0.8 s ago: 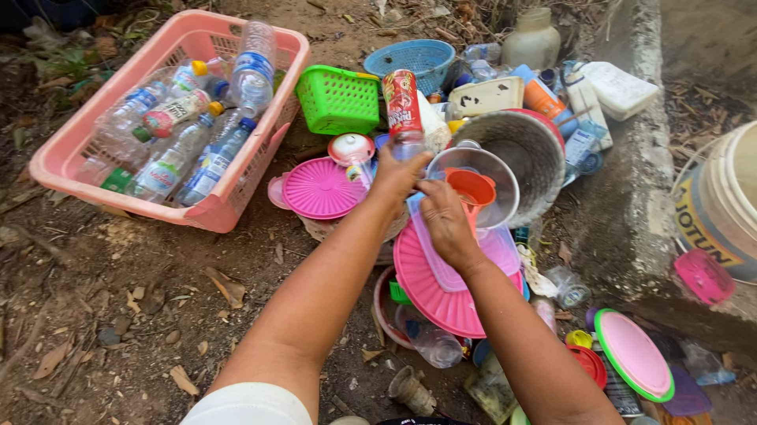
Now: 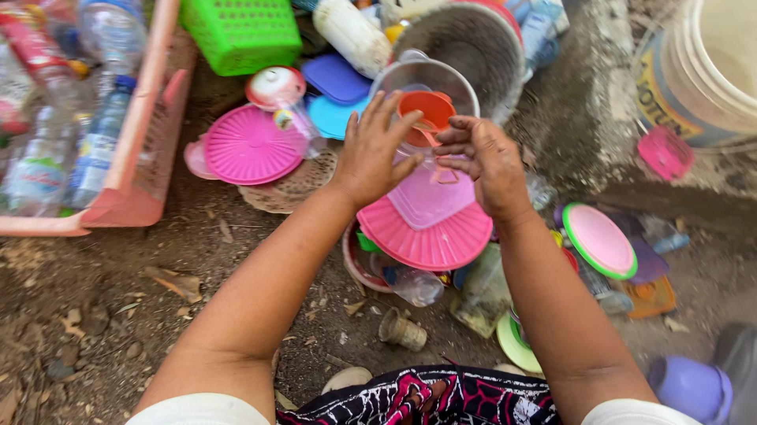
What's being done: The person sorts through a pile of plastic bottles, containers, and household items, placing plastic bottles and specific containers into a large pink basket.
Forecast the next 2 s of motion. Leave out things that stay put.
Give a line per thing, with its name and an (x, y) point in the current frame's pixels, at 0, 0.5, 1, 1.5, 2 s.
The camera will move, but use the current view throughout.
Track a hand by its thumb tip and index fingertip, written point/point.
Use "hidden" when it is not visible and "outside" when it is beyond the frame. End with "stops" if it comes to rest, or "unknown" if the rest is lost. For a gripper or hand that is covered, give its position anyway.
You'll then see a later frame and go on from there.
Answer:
small dirty bottle with orange-pink label and tan cap: (524, 232) (524, 232) (513, 219) (535, 199) (474, 136)
left hand: (410, 155)/(405, 108) (464, 251)/(483, 225) (453, 255)/(466, 217) (482, 228)/(494, 202) (476, 184)/(447, 146)
right hand: (484, 126)/(457, 123) (522, 205)/(524, 208) (510, 238)/(534, 224) (559, 219)/(550, 214) (497, 188)/(494, 163)

